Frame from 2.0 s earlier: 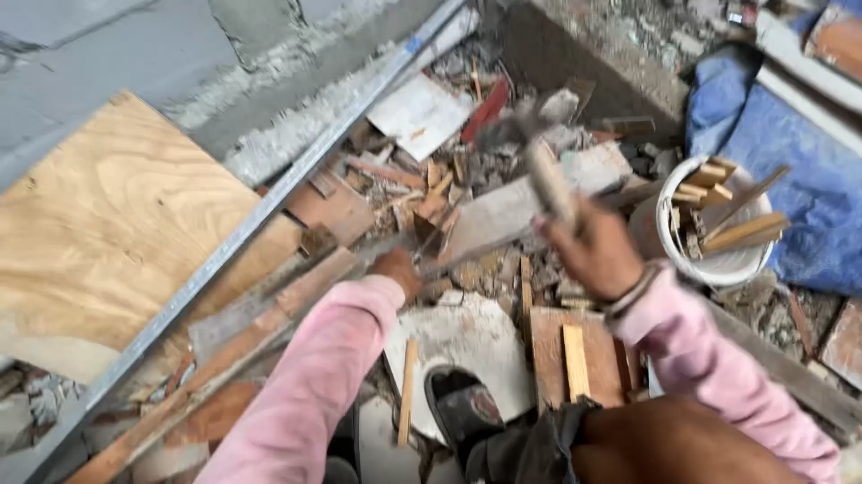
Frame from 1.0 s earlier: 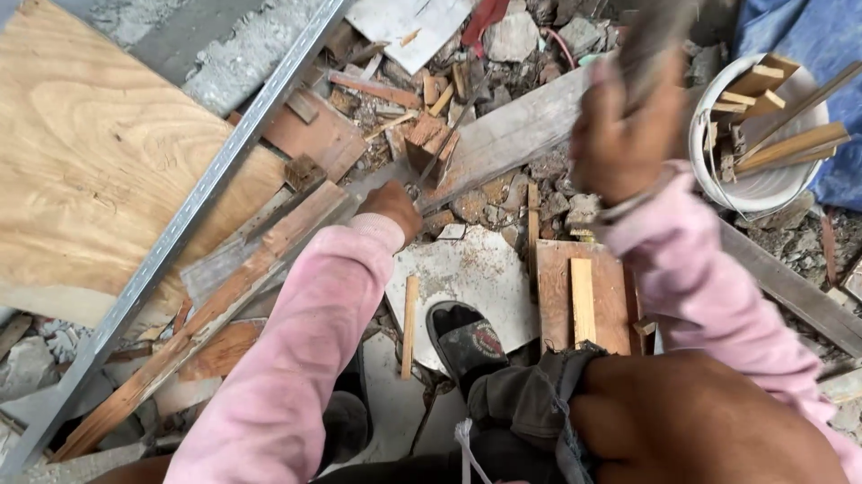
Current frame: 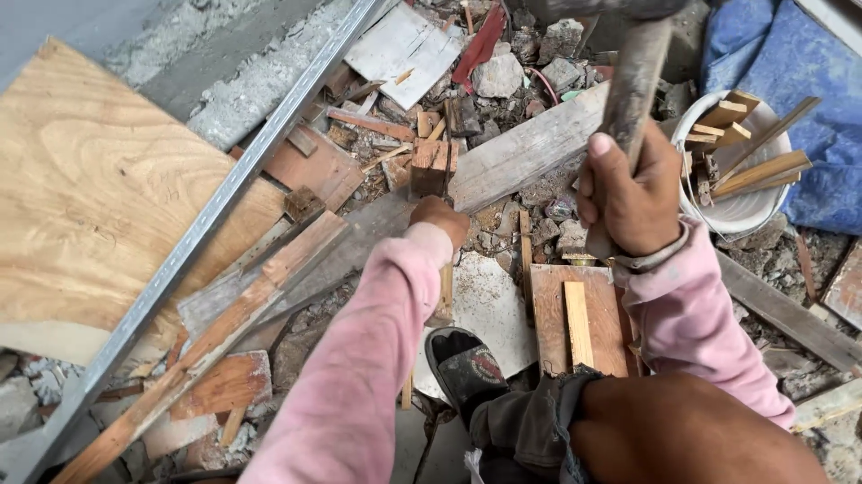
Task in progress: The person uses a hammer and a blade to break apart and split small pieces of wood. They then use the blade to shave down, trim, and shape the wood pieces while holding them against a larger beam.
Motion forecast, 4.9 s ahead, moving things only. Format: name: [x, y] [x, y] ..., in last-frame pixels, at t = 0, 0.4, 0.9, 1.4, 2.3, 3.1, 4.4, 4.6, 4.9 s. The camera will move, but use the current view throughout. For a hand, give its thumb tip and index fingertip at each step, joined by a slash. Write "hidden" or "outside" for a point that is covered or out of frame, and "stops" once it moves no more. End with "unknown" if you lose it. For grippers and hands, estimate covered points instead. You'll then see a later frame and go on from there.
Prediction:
hammer with wooden handle: [633, 94] [501, 153] [522, 129] [545, 293] [499, 281] stops
long blade with wooden handle: [447, 168] [441, 162] [457, 147] [435, 206] [445, 150] [451, 221] [557, 157] [767, 159] [660, 136]
reddish wood block: [430, 167] [430, 167] [430, 167] [430, 167] [457, 107] [472, 223] [575, 148] outside [828, 129]
left hand: [459, 225]/[445, 222] [467, 218]/[440, 205] [464, 206]/[449, 199] [465, 250]/[455, 258] [478, 180]/[472, 188] [405, 261]/[429, 268] [331, 179]/[342, 179] [319, 185]/[325, 187] [363, 207]/[366, 210]
right hand: [599, 134]/[599, 142] [503, 198]/[518, 185] [529, 179]/[541, 163] [544, 305]/[555, 304] [462, 243]/[492, 208] [472, 296]/[475, 282] [543, 247]/[559, 225] [670, 220]/[661, 215] [609, 249]/[611, 217]

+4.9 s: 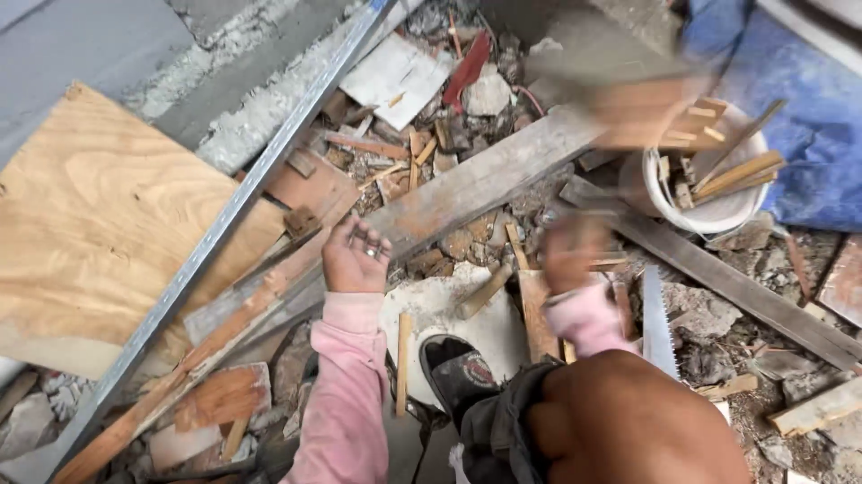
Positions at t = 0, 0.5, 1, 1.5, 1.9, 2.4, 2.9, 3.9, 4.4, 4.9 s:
long blade with wooden handle: [599, 134] [510, 192] [579, 157] [520, 183] [570, 161] [544, 169] [474, 216] [455, 195] [443, 216] [449, 204]
reddish wood block: [640, 114] [521, 163] [568, 159] [466, 162] [544, 154] [493, 137] [422, 147] [501, 93] [474, 143] [474, 105]
thin split wood slat: hidden hidden hidden hidden hidden hidden hidden [450, 157] [432, 184] [436, 170]
left hand: [346, 220]/[349, 222] [374, 220]/[376, 228] [377, 231]/[380, 235] [368, 238]/[371, 241] [373, 236]/[375, 240] [364, 223]/[367, 229] [362, 233]/[365, 237] [439, 184]/[419, 155] [418, 215]/[392, 188] [429, 197]/[403, 170]
right hand: [567, 240]/[568, 211] [513, 249]/[515, 248] [499, 253]/[501, 255] [510, 244]/[508, 246] [492, 256]/[492, 261] [507, 229]/[507, 237] [481, 263]/[484, 272] [487, 255]/[489, 249] [476, 274]/[481, 267] [477, 261]/[486, 256]

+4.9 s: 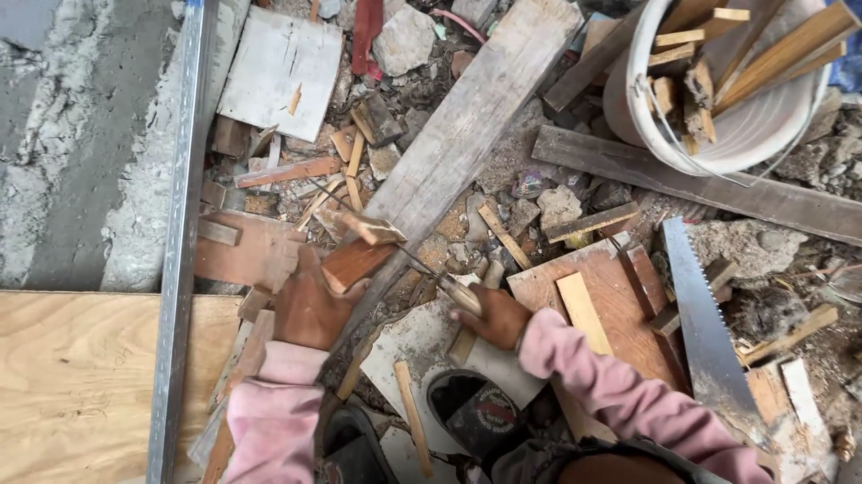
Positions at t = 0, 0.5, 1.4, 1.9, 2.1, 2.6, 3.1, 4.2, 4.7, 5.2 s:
long blade with wooden handle: [404, 250] [386, 238] [416, 247] [393, 269] [415, 264] [426, 251] [477, 240] [474, 266] [495, 240] [366, 257]
reddish wood block: [353, 262] [369, 251] [357, 259] [363, 266] [353, 281] [363, 259] [331, 292] [336, 294] [339, 276] [341, 266]
thin split wood slat: [372, 227] [397, 210] [397, 210] [397, 210] [397, 210] [426, 179] [428, 187] stops
left hand: [367, 286]/[324, 264] [388, 277]/[347, 241] [356, 296]/[328, 260] [363, 292]/[333, 260] [350, 301]/[320, 274] [369, 282]/[335, 251] [322, 338]/[300, 306] [326, 331]/[286, 297] [351, 299]/[307, 278] [358, 287]/[313, 267]
right hand: [454, 316]/[465, 300] [463, 323]/[468, 296] [470, 317]/[475, 292] [479, 333]/[483, 315] [471, 316]/[482, 295] [487, 309]/[480, 289] [538, 311]/[544, 298] [522, 312]/[512, 345] [524, 329]/[525, 327] [437, 339]/[442, 321]

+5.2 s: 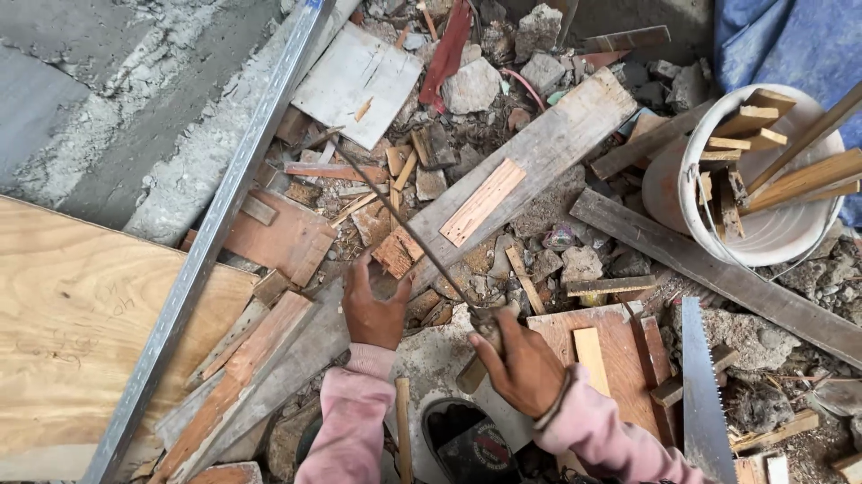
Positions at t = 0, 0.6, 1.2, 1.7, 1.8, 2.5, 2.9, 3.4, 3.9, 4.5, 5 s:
hammer with wooden handle: [474, 371] [474, 371] [474, 371] [474, 371] [474, 371] [527, 335] [569, 261] [464, 264] [612, 292] [502, 266] hidden
long blade with wooden handle: [424, 249] [546, 205] [417, 266] [416, 269] [419, 274] [414, 292] [417, 262] [417, 268] [411, 275] [384, 282] [330, 291]
reddish wood block: [396, 254] [398, 262] [407, 271] [406, 253] [407, 251] [388, 272] stops
left hand: [408, 277]/[371, 249] [411, 283]/[377, 253] [405, 301]/[367, 283] [427, 373]/[436, 356] [423, 375]/[432, 368] [409, 371]/[391, 375] [425, 375]/[403, 379] [441, 365]/[433, 371] [454, 374]/[438, 373] [402, 390]/[393, 383] [331, 392]/[356, 396]
right hand: [479, 336]/[484, 322] [500, 349]/[502, 336] [447, 352]/[465, 345] [431, 345]/[435, 345] [446, 334]/[440, 342] [522, 353]/[535, 321] [579, 328]/[566, 287] [488, 299]/[490, 275] [528, 349]/[525, 341] [506, 304]/[522, 274] [448, 288]/[438, 240]

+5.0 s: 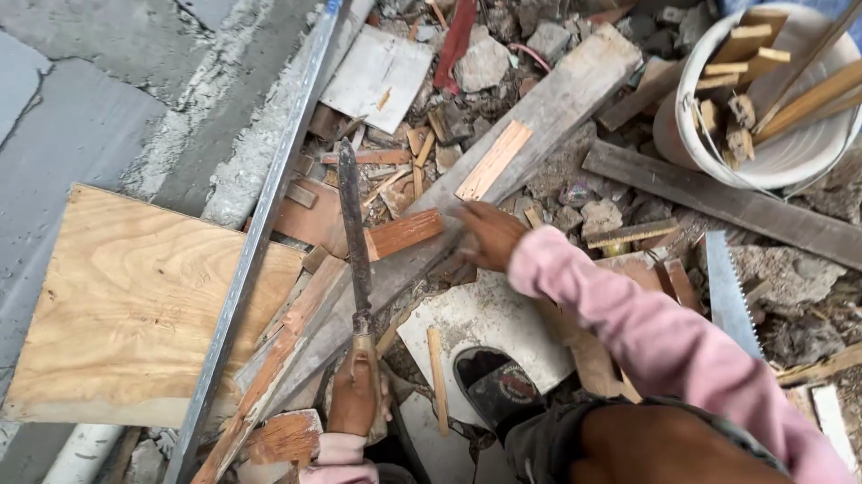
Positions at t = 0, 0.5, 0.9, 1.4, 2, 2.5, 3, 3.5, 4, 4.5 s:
hammer with wooden handle: hidden hidden hidden hidden [510, 276] [508, 274] [559, 224] [515, 221] [629, 142] [531, 134]
long blade with wooden handle: [358, 262] [401, 231] [413, 230] [407, 251] [403, 255] [413, 246] [417, 249] [423, 251] [424, 249] [407, 240]
reddish wood block: [403, 234] [423, 220] [424, 222] [391, 268] stops
left hand: [361, 351]/[384, 359] [412, 329]/[399, 320] [401, 339]/[392, 323] [363, 336]/[368, 316] [352, 340]/[358, 324] [369, 320]/[374, 314] [376, 321]/[381, 317] [373, 325]/[379, 318] [383, 325]/[387, 320] [372, 327]/[373, 317]
right hand: [464, 257]/[453, 214] [432, 246]/[435, 205] [432, 248]/[444, 209] [440, 264]/[462, 226] [516, 283]/[523, 265] [539, 281]/[545, 263] [569, 270]/[566, 248] [540, 259]/[536, 233] [581, 192]/[577, 195] [561, 220]/[559, 186]

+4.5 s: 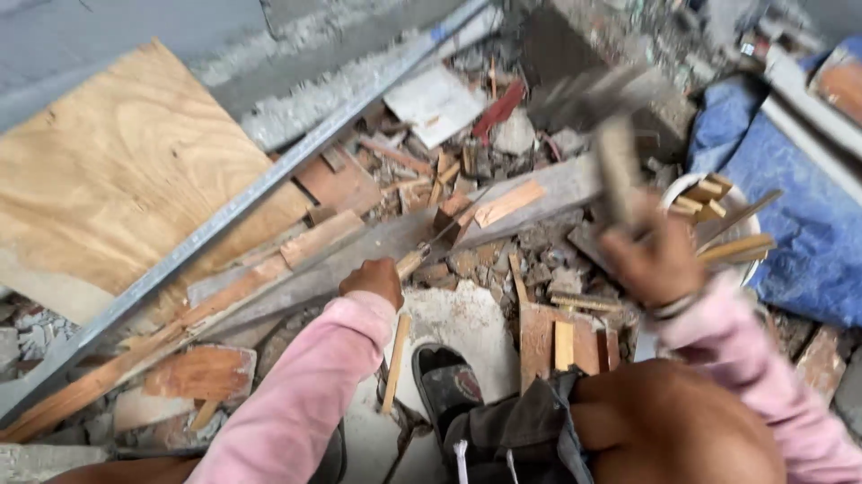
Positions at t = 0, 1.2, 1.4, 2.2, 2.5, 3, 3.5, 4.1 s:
hammer with wooden handle: [616, 168] [506, 264] [529, 276] [521, 280] stops
long blade with wooden handle: [451, 225] [431, 283] [440, 263] [475, 236] [516, 250] [510, 272] [484, 259] [442, 226]
reddish wood block: [453, 219] [453, 219] [453, 219] [453, 219] [453, 219] [475, 131] [476, 113] [472, 184]
left hand: [388, 284]/[389, 277] [397, 322]/[391, 315] [405, 329]/[396, 319] [473, 315]/[461, 303] [457, 248]/[463, 247] [461, 178]/[429, 163] [438, 189]/[433, 172] [433, 239]/[423, 210]
right hand: [603, 240]/[610, 217] [517, 290]/[523, 267] [531, 308]/[543, 292] [467, 293]/[466, 301] [507, 317]/[500, 314] [492, 338]/[501, 345] [493, 329]/[493, 322] [470, 294]/[476, 285]

